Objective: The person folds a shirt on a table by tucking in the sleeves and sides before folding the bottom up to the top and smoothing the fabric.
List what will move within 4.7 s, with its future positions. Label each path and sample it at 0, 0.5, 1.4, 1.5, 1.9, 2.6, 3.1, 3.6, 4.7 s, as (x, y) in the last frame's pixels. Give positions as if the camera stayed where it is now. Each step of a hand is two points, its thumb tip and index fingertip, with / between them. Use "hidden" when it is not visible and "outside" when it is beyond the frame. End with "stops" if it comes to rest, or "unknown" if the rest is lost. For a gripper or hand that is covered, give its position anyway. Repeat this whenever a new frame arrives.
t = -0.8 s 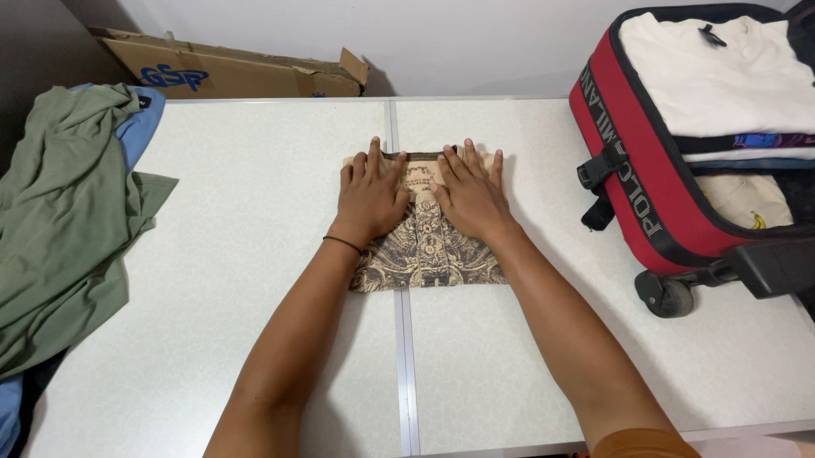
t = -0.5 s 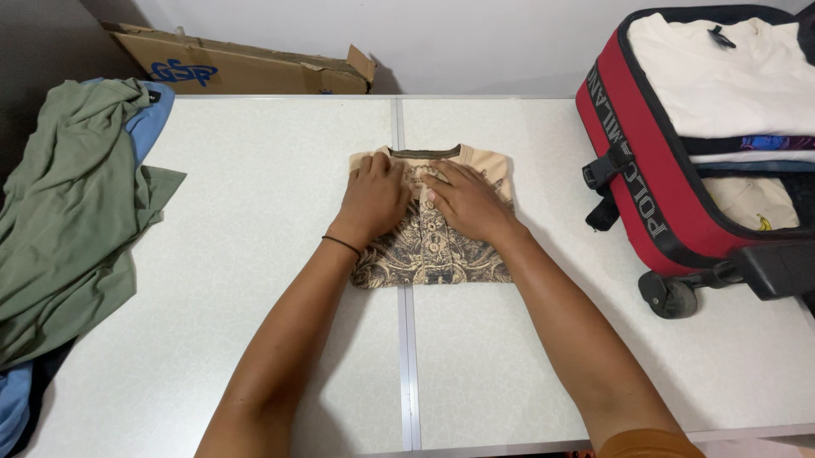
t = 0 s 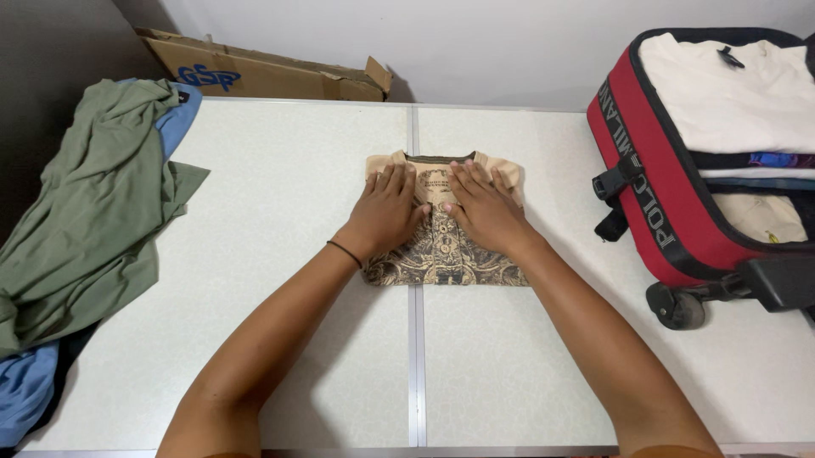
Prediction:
folded beige printed t-shirt: (444, 220) (437, 220) (440, 213) (436, 204) (429, 195) (421, 178) stops
left hand: (428, 205)/(408, 165) (417, 256)/(398, 206) (405, 259)/(406, 218) (378, 231)/(375, 199) (422, 260)/(418, 227) (384, 218)/(374, 188) (382, 250)/(373, 225) (368, 243)/(375, 237) (385, 227)/(373, 191)
right hand: (445, 205)/(450, 173) (460, 239)/(468, 203) (479, 253)/(480, 218) (485, 248)/(475, 218) (478, 253)/(458, 232) (442, 245)/(427, 228) (471, 227)/(437, 222) (483, 224)/(442, 221) (463, 221)/(461, 185)

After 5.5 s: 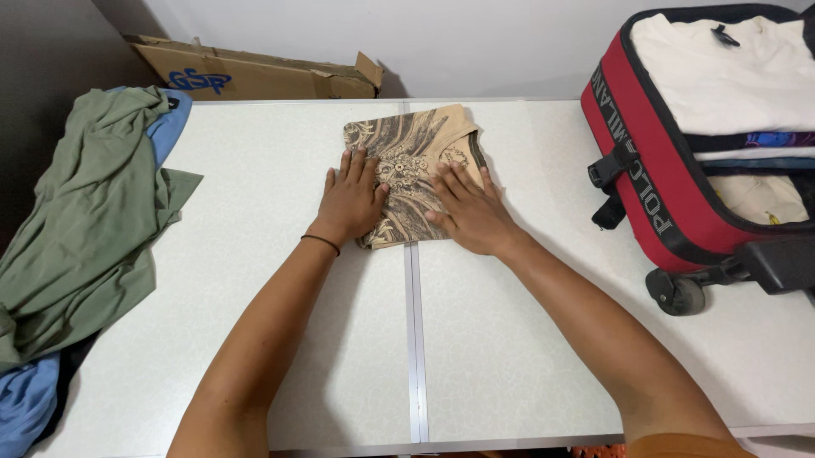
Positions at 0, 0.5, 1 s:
left hand: (384, 185)/(372, 157) (390, 201)/(381, 206) (372, 194)/(362, 180)
right hand: (427, 211)/(432, 174) (484, 184)/(475, 160) (427, 209)/(437, 179)

